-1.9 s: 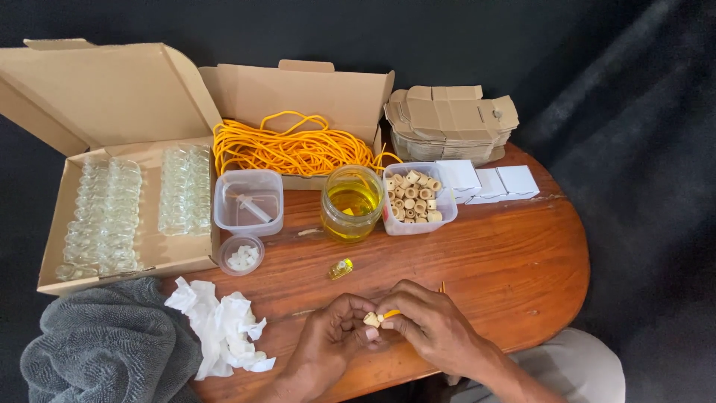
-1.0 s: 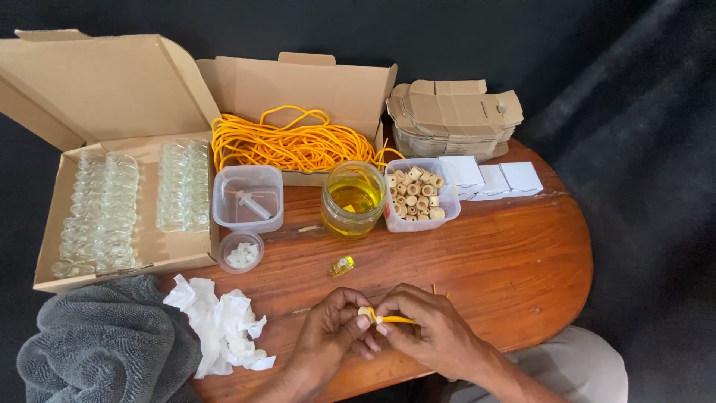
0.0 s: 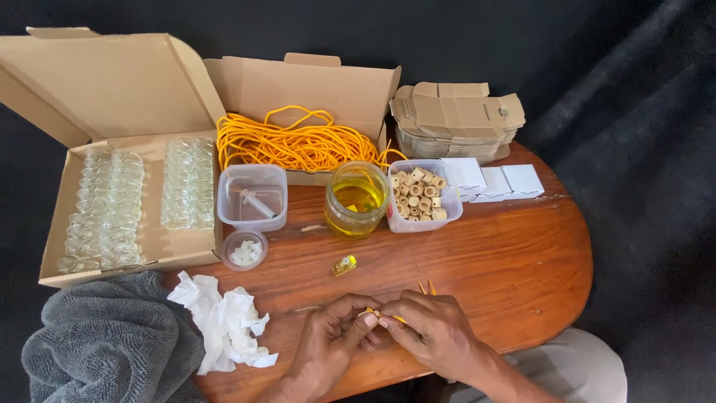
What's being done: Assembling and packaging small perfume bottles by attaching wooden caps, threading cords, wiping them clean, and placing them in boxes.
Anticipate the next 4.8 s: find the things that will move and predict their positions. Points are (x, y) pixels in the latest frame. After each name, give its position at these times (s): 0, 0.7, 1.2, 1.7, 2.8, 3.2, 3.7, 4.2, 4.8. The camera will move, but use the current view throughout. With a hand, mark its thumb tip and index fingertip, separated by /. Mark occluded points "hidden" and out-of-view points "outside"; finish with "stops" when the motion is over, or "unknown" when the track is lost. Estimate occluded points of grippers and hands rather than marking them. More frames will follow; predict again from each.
wooden cap with orange cord: (368, 313) (374, 321) (379, 315) (373, 308) (375, 301) (376, 298) (379, 304) stops
small glass bottle of yellow perfume: (345, 265) (345, 265) (345, 265) (345, 265) (353, 294) (362, 304) stops
left hand: (376, 316)/(384, 309) (378, 319)/(380, 321) (374, 313)/(375, 314) (358, 297)/(350, 285) (361, 297)/(363, 283) (379, 307)/(374, 296) (374, 314)/(374, 303) (372, 316)/(373, 301) (369, 314)/(373, 294)
right hand: (382, 319)/(382, 316) (384, 322)/(386, 325) (376, 333)/(370, 310) (375, 316)/(369, 300) (379, 284)/(359, 285) (368, 309)/(385, 294) (369, 318)/(392, 303) (371, 317)/(387, 298) (381, 304)/(376, 300)

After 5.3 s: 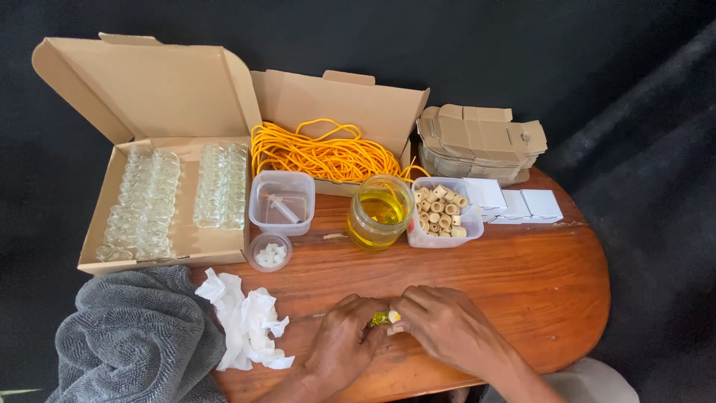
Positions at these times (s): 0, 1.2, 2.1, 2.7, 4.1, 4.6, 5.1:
wooden cap with orange cord: (394, 317) hidden (385, 295) (387, 301) (386, 296) (382, 272) (376, 267)
small glass bottle of yellow perfume: (379, 319) (382, 327) (369, 300) (370, 305) (376, 304) (375, 283) (370, 276)
left hand: (383, 327)/(390, 308) (388, 331)/(379, 333) (381, 307)/(378, 294) (380, 311)/(381, 294) (379, 307)/(379, 289) (371, 288)/(373, 271) (366, 282)/(370, 268)
right hand: (398, 317)/(405, 317) (395, 307)/(415, 326) (431, 292)/(439, 303) (435, 286)/(438, 286) (422, 278)/(418, 265) (401, 295)/(387, 284) (543, 168)/(550, 146)

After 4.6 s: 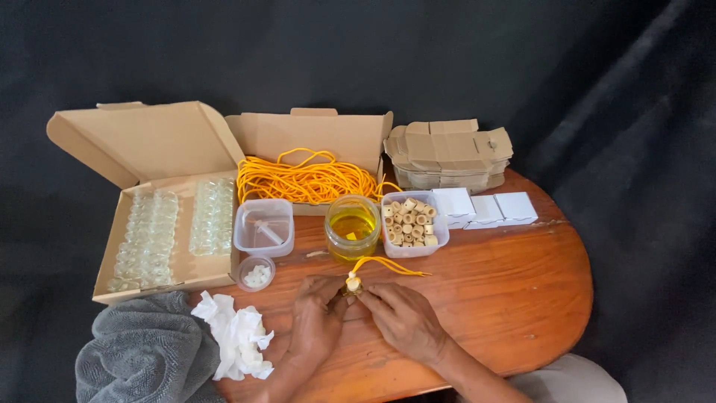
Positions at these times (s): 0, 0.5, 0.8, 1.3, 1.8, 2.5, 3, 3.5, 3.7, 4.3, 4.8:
small glass bottle of yellow perfume: (350, 292) (349, 286) (350, 279) stops
small folding cardboard box: (452, 144) (452, 144) (454, 144) (454, 145) (453, 143) (524, 139) (414, 392) (371, 358) (371, 359) (367, 358) (360, 358)
left hand: (352, 298)/(353, 282) (349, 292)/(352, 279) (350, 286)/(350, 271) (351, 288)/(350, 270) (350, 288)/(348, 276) (331, 304)/(333, 280) (373, 353)/(377, 342) (308, 359)/(303, 332) (322, 377)/(321, 339) outside/(314, 351) outside/(332, 357)
right hand: (373, 302)/(359, 292) (500, 172)/(506, 152) (493, 157)/(517, 144) (493, 154)/(510, 146) (495, 155)/(507, 151) (599, 113)/(603, 110) (365, 343)/(367, 326) (349, 386)/(332, 345) (349, 392)/(330, 348) outside/(373, 341) (381, 397)/(377, 334)

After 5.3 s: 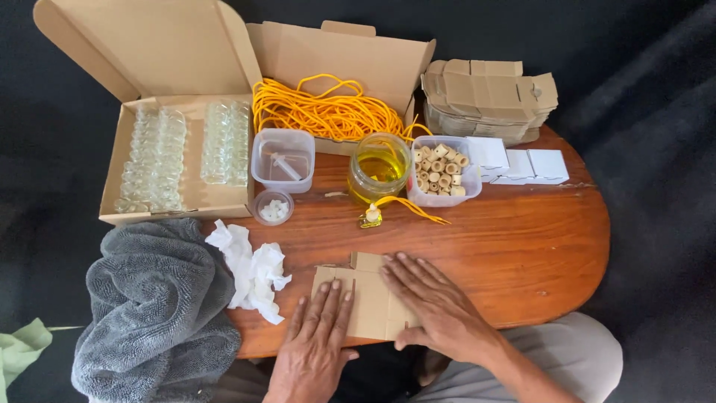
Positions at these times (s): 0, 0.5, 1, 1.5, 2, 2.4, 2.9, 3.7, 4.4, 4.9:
small folding cardboard box: (375, 298) (399, 306) (388, 323) (373, 324) (381, 333) (383, 341) (383, 351) (380, 353) (387, 351) (396, 348)
left hand: (360, 354)/(350, 294) (342, 369)/(335, 348) (356, 346)/(366, 348) (350, 325)/(342, 286) (359, 323)/(360, 285) (361, 330)/(363, 298) (364, 331)/(363, 296) (362, 332)/(364, 302) (363, 332)/(362, 302) (373, 330)/(365, 298)
right hand: (389, 346)/(382, 270) (422, 291)/(422, 258) (410, 302)/(410, 301) (393, 335)/(396, 292) (405, 314)/(394, 286) (409, 305)/(415, 270) (413, 310)/(392, 309) (397, 313)/(386, 295) (408, 308)/(394, 292) (388, 318)/(368, 289)

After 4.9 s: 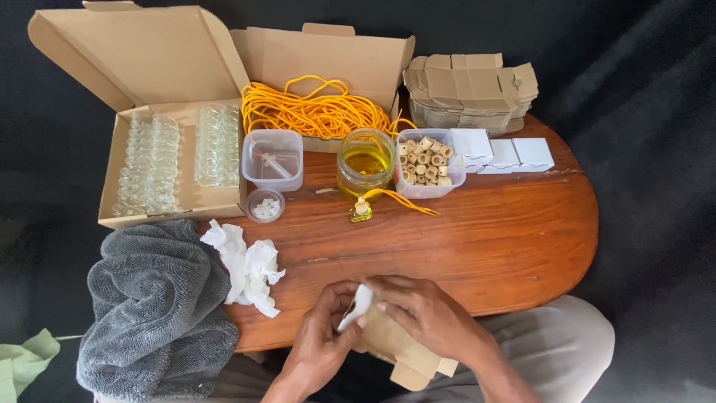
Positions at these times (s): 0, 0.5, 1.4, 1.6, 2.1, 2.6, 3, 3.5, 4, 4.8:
wooden cap with orange cord: (361, 206) (361, 206) (361, 206) (361, 206) (361, 206) (360, 206) (380, 223) (347, 286) (347, 279) (367, 225)
small glass bottle of yellow perfume: (360, 215) (360, 215) (360, 215) (360, 215) (360, 215) (356, 216) (369, 240) (346, 307) (350, 304) (372, 248)
small folding cardboard box: (389, 335) (368, 294) (372, 288) (372, 288) (371, 289) (377, 295) (376, 292) (382, 293) (377, 294) (390, 241)
left hand: (366, 319)/(359, 290) (326, 289)/(329, 275) (342, 290)/(339, 278) (342, 287)/(339, 270) (346, 284)/(342, 268) (337, 274)/(350, 268) (333, 277)/(350, 265) (331, 278)/(346, 266) (344, 277)/(349, 265) (375, 227)/(366, 217)
right hand: (380, 306)/(361, 279) (412, 315)/(403, 305) (370, 300)/(362, 283) (374, 300)/(368, 283) (393, 277)/(390, 263) (360, 219)/(360, 198) (374, 235)/(376, 219) (350, 293)/(348, 286) (374, 254)/(360, 241) (412, 234)/(387, 219)

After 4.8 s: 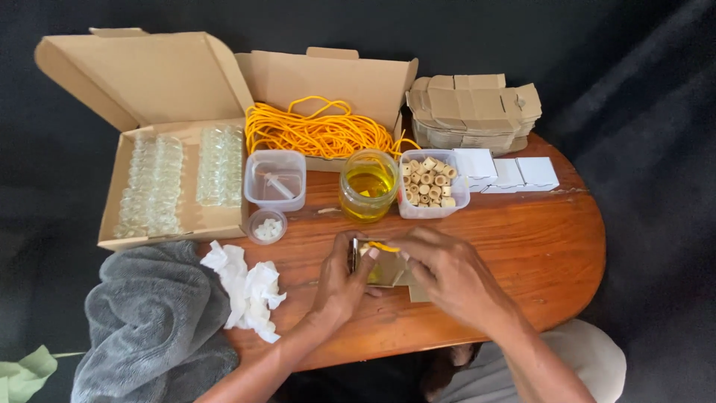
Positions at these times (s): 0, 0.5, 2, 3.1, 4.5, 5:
right hand: (413, 260)/(387, 244) (396, 265)/(393, 272) (390, 257)/(379, 251) (410, 253)/(406, 228) (430, 239)/(427, 218) (408, 274)/(399, 232)

